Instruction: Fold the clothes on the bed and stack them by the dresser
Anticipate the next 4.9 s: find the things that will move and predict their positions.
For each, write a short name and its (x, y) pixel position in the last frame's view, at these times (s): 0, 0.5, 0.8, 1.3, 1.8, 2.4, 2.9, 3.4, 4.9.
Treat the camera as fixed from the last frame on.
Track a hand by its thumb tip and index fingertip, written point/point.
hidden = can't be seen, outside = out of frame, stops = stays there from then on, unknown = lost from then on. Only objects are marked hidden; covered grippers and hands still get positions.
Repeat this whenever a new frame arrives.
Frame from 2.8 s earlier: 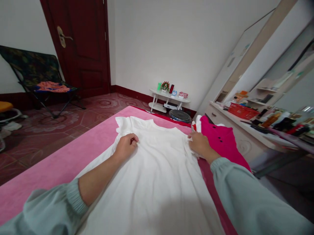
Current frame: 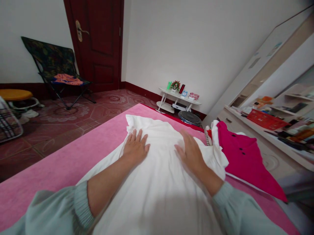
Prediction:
white T-shirt: (159, 173) (165, 184) (166, 180) (165, 174) (170, 172) (168, 175) (157, 195) outside (165, 185)
left hand: (149, 144)/(147, 135) (155, 151)/(154, 140) (156, 152)/(156, 142) (154, 127)/(154, 125) (153, 120)/(153, 118) (179, 139)/(176, 132) (152, 186)/(157, 162) (78, 197)/(67, 198) (151, 115)/(151, 110)
right hand: (181, 146)/(183, 132) (191, 176)/(192, 167) (205, 160)/(208, 150) (198, 151)/(200, 147) (201, 151)/(207, 145) (193, 151)/(200, 146) (193, 156)/(198, 150) outside (164, 165)/(161, 161)

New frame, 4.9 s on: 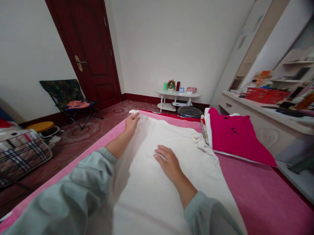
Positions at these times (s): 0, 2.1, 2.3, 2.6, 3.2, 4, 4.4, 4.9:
white T-shirt: (159, 170) (172, 167) (175, 171) (175, 171) (177, 170) (167, 164) (169, 173) (168, 205)
left hand: (141, 117)/(141, 113) (172, 199)/(170, 194) (172, 161)/(166, 145) (173, 164)/(167, 149) unknown
right hand: (156, 154)/(155, 152) (173, 134)/(176, 128) (175, 135)/(177, 128) (180, 137)/(184, 128) (182, 134)/(184, 127) (157, 128)/(159, 123) (158, 131)/(161, 124) (168, 211)/(154, 202)

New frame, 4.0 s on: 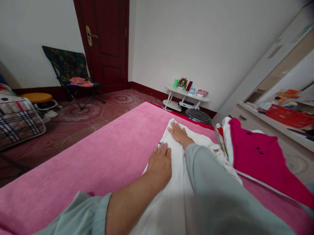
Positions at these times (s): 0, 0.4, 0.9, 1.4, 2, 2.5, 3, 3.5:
white T-shirt: (178, 173) (181, 186) outside outside outside (197, 205) (198, 201) (182, 224)
left hand: (169, 159)/(171, 148) (169, 158)/(169, 146) (168, 180)/(171, 161) outside outside (193, 179)/(190, 161) (192, 178)/(189, 160) (186, 166)/(187, 155)
right hand: (170, 127)/(171, 122) (172, 132)/(175, 125) outside outside unknown

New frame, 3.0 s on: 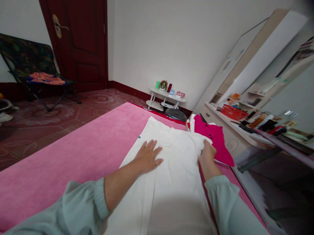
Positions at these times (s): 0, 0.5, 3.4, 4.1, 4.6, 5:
white T-shirt: (167, 175) (153, 191) (158, 166) (156, 165) stops
left hand: (162, 160)/(162, 148) (158, 152)/(160, 144) (151, 130)/(153, 124) (150, 131)/(151, 123) unknown

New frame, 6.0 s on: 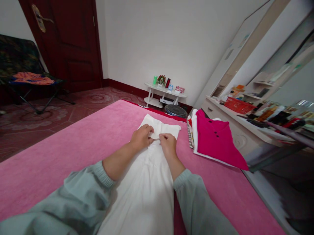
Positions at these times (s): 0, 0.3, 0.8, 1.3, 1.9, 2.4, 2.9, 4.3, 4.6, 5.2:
white T-shirt: (151, 171) (151, 174) (149, 175) (143, 192) (129, 234) outside outside (154, 164) (154, 159) (154, 168)
left hand: (152, 138)/(154, 132) (146, 140)/(149, 138) (149, 137)/(150, 135) (145, 141)/(147, 134) (71, 234)/(93, 234) unknown
right hand: (162, 135)/(159, 136) (159, 131)/(161, 132) (156, 130)/(157, 126) (151, 149)/(154, 139) outside unknown

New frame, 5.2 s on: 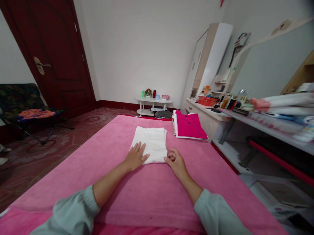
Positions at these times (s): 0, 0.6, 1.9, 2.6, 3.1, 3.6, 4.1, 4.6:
white T-shirt: (150, 145) (151, 145) (150, 148) (148, 148) (145, 148) (145, 148) (145, 142) (141, 134)
left hand: (148, 155)/(145, 145) (154, 150)/(150, 149) (161, 149)/(161, 141) (138, 148)/(134, 142) (135, 146)/(132, 147) (136, 151)/(132, 143) (128, 139)/(131, 133) (143, 147)/(151, 144)
right hand: (166, 157)/(168, 150) (165, 160)/(163, 162) (156, 131)/(156, 127) (150, 129)/(150, 130) (142, 129)/(143, 128) (133, 131)/(139, 131) (145, 122)/(144, 121) (157, 125)/(157, 122)

